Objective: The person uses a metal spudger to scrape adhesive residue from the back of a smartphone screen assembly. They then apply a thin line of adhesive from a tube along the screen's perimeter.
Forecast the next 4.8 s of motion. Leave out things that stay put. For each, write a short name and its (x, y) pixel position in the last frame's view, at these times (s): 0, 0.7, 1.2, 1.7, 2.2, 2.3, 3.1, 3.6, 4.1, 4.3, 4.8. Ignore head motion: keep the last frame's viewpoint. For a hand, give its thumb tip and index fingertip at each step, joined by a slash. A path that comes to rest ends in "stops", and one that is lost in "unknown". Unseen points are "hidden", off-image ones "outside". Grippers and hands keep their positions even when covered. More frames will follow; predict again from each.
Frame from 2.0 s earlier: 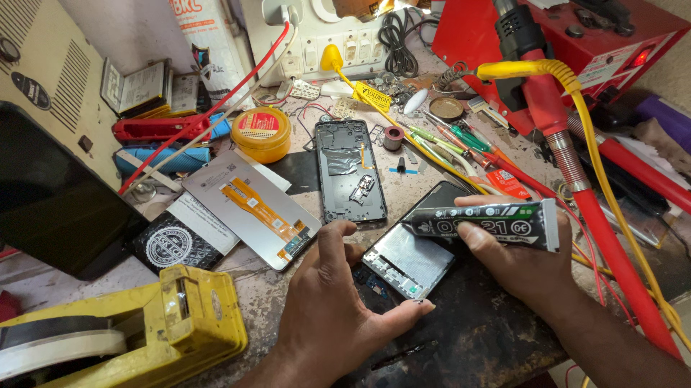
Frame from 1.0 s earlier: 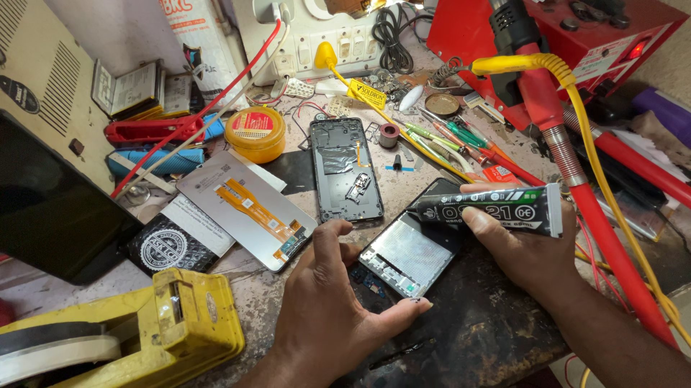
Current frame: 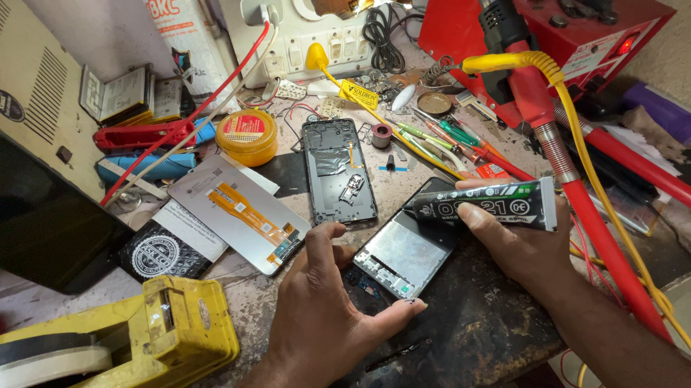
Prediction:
black adhesive tube: (487, 206) (489, 201) (492, 194) (491, 194) (492, 191) (494, 189) (498, 185) (496, 187) (496, 187) (499, 183) (505, 179)
right hand: (466, 211)/(468, 189) (467, 206)/(470, 184) (474, 194)/(474, 180) (474, 197)/(471, 179) (476, 191)/(473, 177) (477, 190)/(471, 175) (482, 184)/(482, 170) (480, 187)/(479, 171) (479, 187)/(478, 172) (483, 183)/(485, 170) (487, 178)/(487, 173)

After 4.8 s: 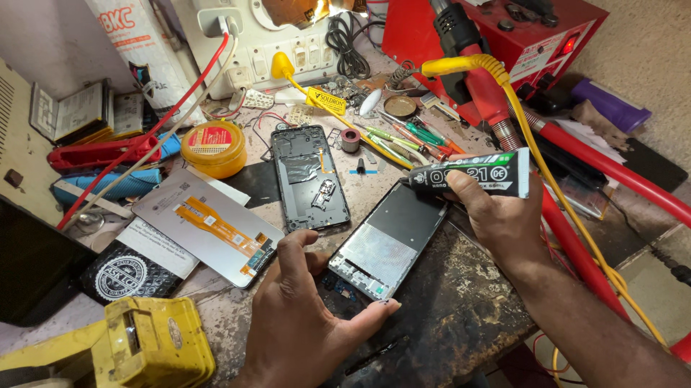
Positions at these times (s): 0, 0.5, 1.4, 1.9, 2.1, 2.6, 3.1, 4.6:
black adhesive tube: (470, 176) (468, 176) (470, 174) (474, 176) (484, 175) (480, 211) (468, 199) (421, 188)
black and silver smartphone frame: (389, 239) (388, 240) (387, 239) (387, 240) (387, 244) (410, 244) (407, 235) (404, 261)
left hand: (389, 307)/(310, 228) (388, 307)/(310, 226) (388, 309)/(310, 227) (389, 310)/(317, 230) (395, 316)/(328, 238) (376, 239)/(371, 247) (372, 220)/(387, 217) (295, 197)/(370, 193)
right hand: (453, 176)/(453, 170) (452, 177)/(452, 171) (455, 174)/(454, 170) (459, 173)/(460, 167) (470, 170)/(469, 158) (489, 206)/(475, 198) (481, 191)/(456, 186) (405, 191)/(404, 174)

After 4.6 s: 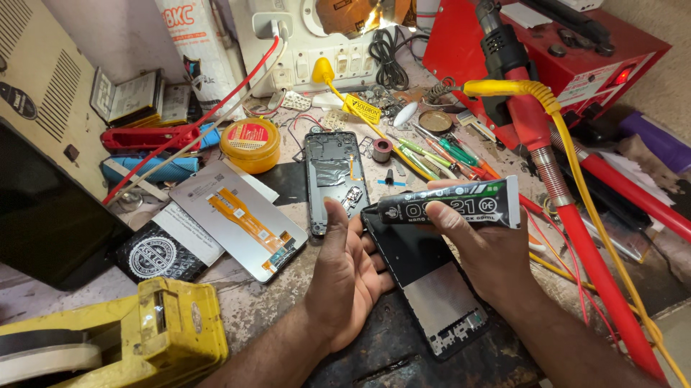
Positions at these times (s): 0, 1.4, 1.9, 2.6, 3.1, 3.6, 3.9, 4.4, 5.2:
black adhesive tube: (449, 206) (451, 208) (452, 208) (462, 206) (456, 206) (461, 207) (468, 205) (473, 203) (478, 202)
right hand: (433, 207)/(433, 190) (434, 213)/(437, 191) (436, 211)/(439, 190) (446, 206)/(447, 187) (439, 207)/(442, 188) (444, 207)/(446, 187) (451, 205)/(453, 187) (456, 203)/(458, 185) (461, 202)/(463, 190)

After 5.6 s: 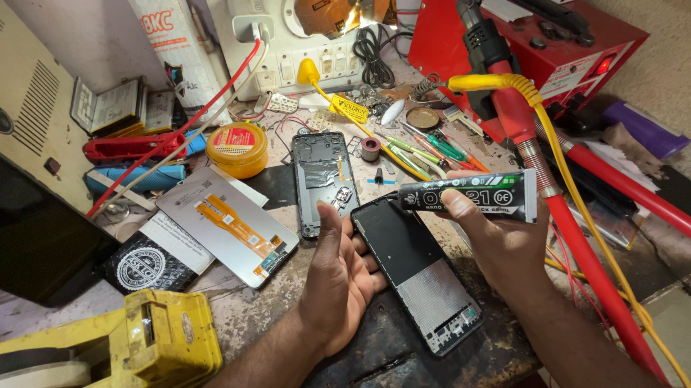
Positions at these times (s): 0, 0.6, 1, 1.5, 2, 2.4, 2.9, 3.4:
black adhesive tube: (468, 195) (473, 193) (475, 192) (476, 192) (480, 193) (482, 193) (484, 194) (500, 198)
right hand: (452, 197)/(453, 184) (457, 193)/(459, 183) (458, 193)/(463, 180) (459, 195)/(463, 183) (465, 192)/(470, 190) (465, 192)/(470, 187) (466, 194)/(470, 186) (481, 197)/(490, 182)

